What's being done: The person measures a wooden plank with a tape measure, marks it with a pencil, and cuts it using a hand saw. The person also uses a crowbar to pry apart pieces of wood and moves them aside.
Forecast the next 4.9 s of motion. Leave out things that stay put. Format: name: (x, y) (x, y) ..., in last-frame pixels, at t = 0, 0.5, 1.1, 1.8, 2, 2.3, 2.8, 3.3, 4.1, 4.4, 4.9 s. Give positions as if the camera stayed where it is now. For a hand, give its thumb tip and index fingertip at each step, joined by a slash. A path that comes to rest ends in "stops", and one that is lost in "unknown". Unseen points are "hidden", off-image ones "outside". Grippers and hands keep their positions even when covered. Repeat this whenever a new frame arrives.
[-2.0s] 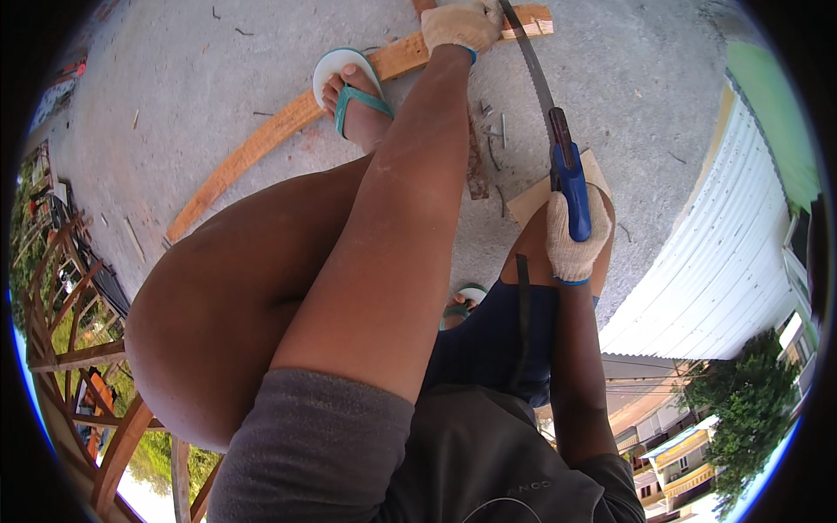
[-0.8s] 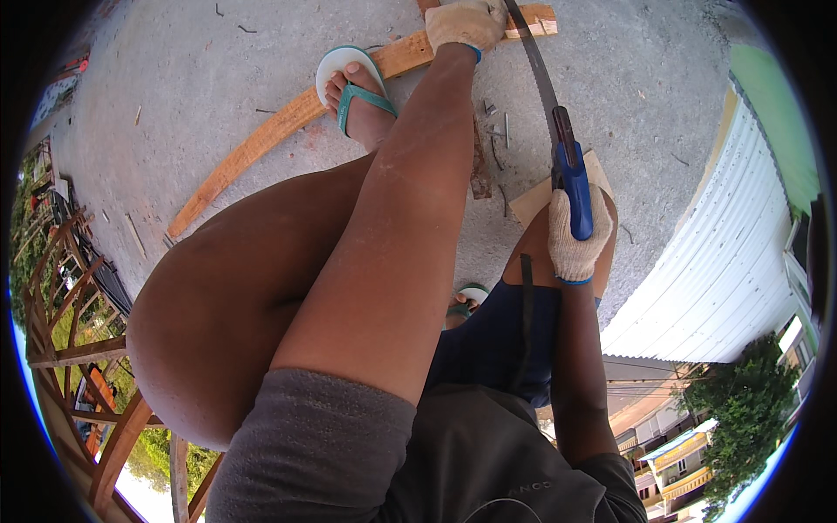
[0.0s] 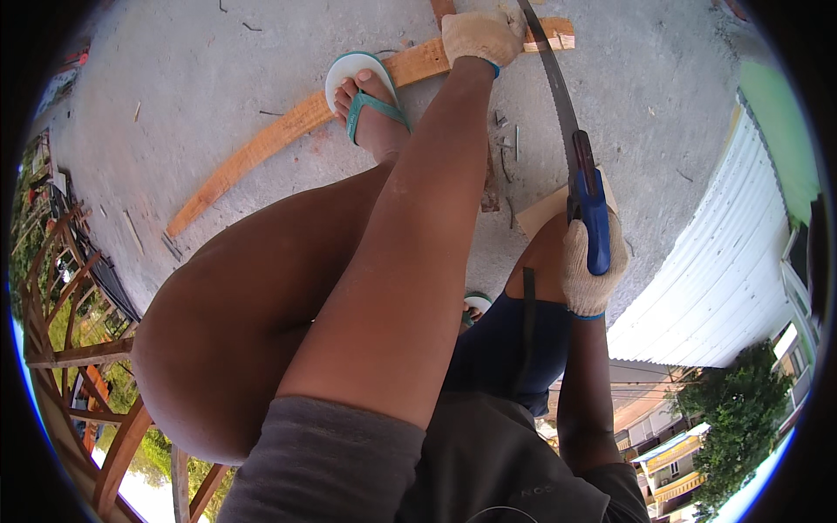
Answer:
hand saw with blue handle: (573, 133) (579, 133) (579, 131) (575, 129) (579, 128) (579, 140) (589, 144) (590, 140) (588, 138) (587, 134) (582, 143)
left hand: (520, 17)/(500, 29) (507, 23)/(497, 25) (502, 26)/(500, 14) (514, 19)/(497, 27) stops
right hand: (576, 214)/(588, 201) (581, 226)/(593, 211) (582, 224)/(594, 209) (584, 213)/(590, 215) (586, 215)/(595, 215) (580, 234)/(597, 212) (593, 237)/(602, 224) (601, 235)/(605, 236) (598, 235)/(604, 239) (592, 232)/(602, 230) (581, 243)/(593, 229)

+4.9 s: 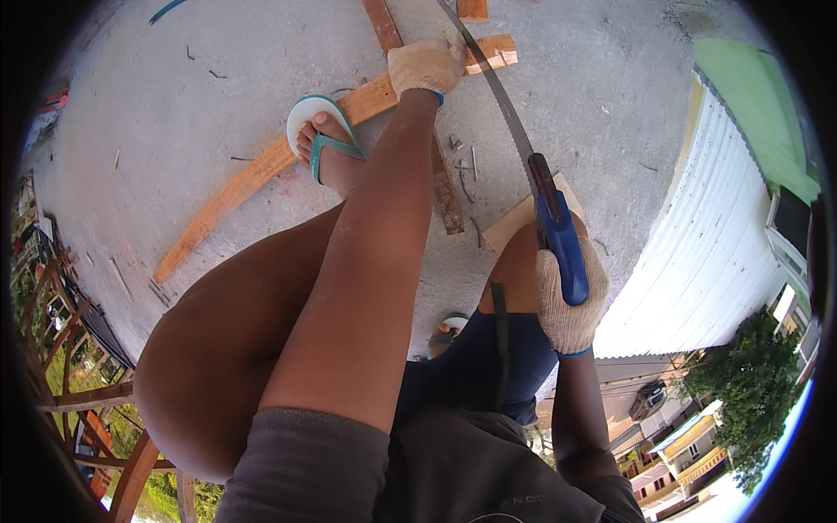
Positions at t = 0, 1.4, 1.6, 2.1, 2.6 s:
hand saw with blue handle: (530, 156) (515, 136) (526, 140) (501, 96) (514, 125)
right hand: (539, 252)/(551, 236) (521, 216)/(535, 204) (541, 226)/(546, 224) (515, 180)/(526, 178) (514, 174)/(530, 174)

